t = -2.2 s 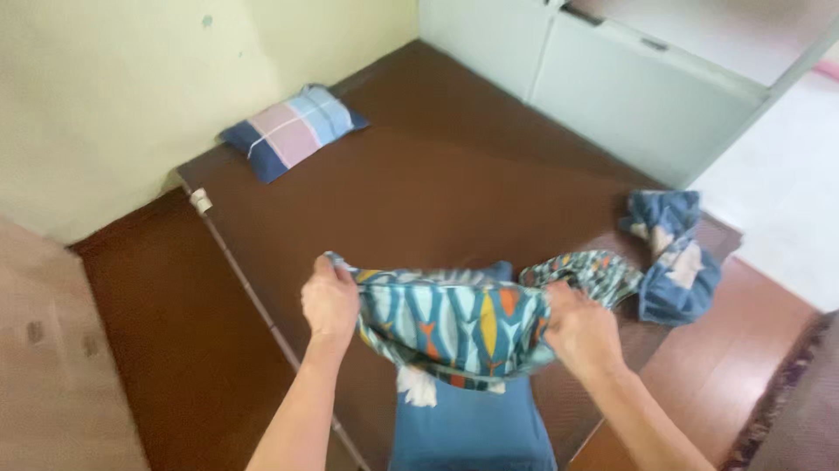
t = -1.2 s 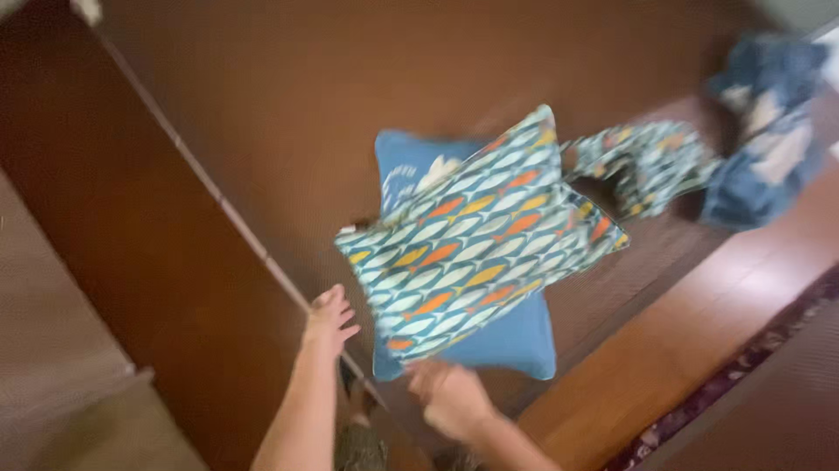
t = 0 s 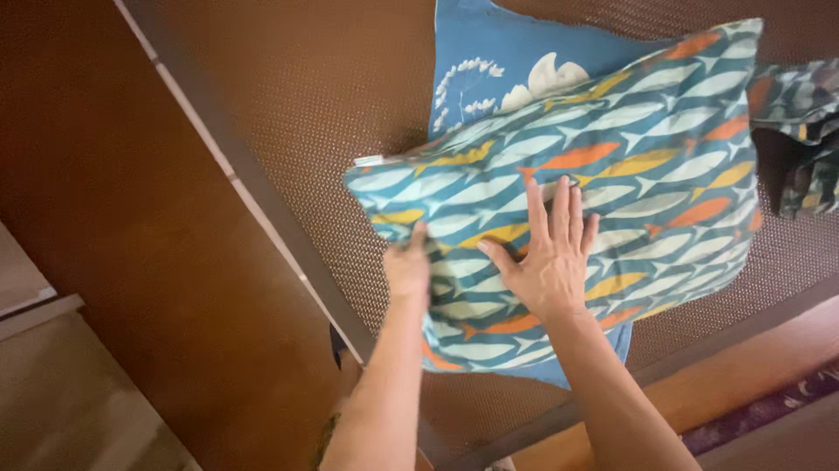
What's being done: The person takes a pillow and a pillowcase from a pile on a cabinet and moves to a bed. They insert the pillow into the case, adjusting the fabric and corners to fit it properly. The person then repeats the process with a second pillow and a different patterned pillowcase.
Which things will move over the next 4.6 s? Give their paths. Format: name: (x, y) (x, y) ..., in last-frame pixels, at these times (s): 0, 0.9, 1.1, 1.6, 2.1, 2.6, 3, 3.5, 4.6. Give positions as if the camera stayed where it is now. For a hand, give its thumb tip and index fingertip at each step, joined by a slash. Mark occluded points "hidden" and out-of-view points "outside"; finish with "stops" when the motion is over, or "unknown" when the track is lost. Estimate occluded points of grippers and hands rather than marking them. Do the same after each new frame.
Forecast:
fish-patterned pillow: (566, 203) outside hidden hidden hidden hidden hidden hidden hidden
right hand: (489, 239)/(536, 180) outside unknown

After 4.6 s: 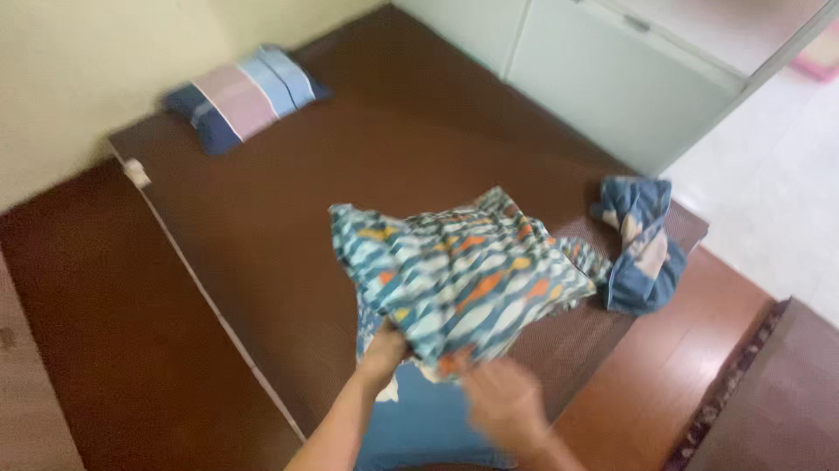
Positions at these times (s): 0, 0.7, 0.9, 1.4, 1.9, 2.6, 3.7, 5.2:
fish-patterned pillow: (456, 277) (425, 314) (427, 316) (416, 323) (429, 329) (420, 323) (426, 302) (387, 332)
left hand: (408, 331)/(417, 323) (367, 347)/(337, 366) (352, 355)/(345, 360) (329, 345)/(310, 352) (324, 353)/(327, 347) (394, 333)/(389, 303) (381, 334)/(384, 323) (391, 347)/(379, 323)
right hand: (477, 389)/(464, 367) (460, 333)/(470, 328) (461, 328)/(466, 325) (419, 315)/(435, 293) (413, 311)/(409, 308) (458, 323)/(472, 316) (453, 327)/(458, 317) (404, 344)/(411, 315)

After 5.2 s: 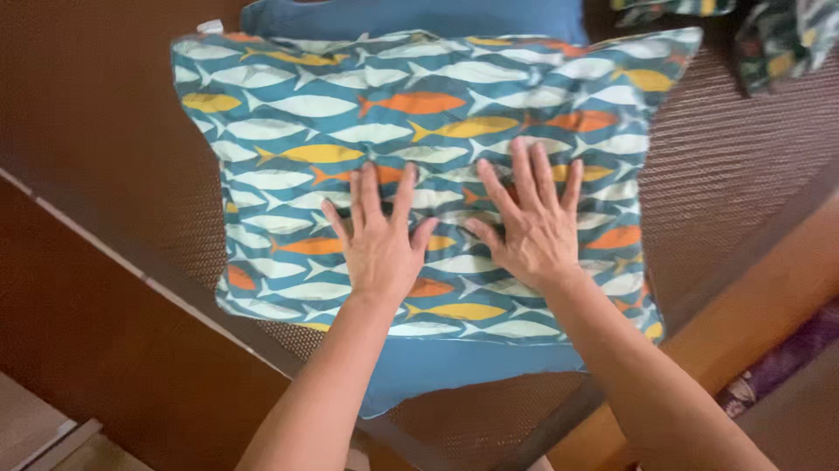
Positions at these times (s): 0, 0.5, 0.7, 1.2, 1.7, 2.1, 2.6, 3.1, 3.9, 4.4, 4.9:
fish-patterned pillow: (433, 183) (397, 154) (405, 172) (483, 191) (522, 217) outside hidden hidden hidden hidden (434, 317)
left hand: (439, 218)/(413, 161) (455, 81)/(446, 20) (440, 142)/(441, 80) (328, 216)/(312, 228) (543, 309)/(518, 295) unknown
right hand: (469, 214)/(493, 147) (463, 89)/(495, 17) (465, 134)/(493, 64) (445, 243)/(490, 197) (512, 415)/(567, 351) outside unknown

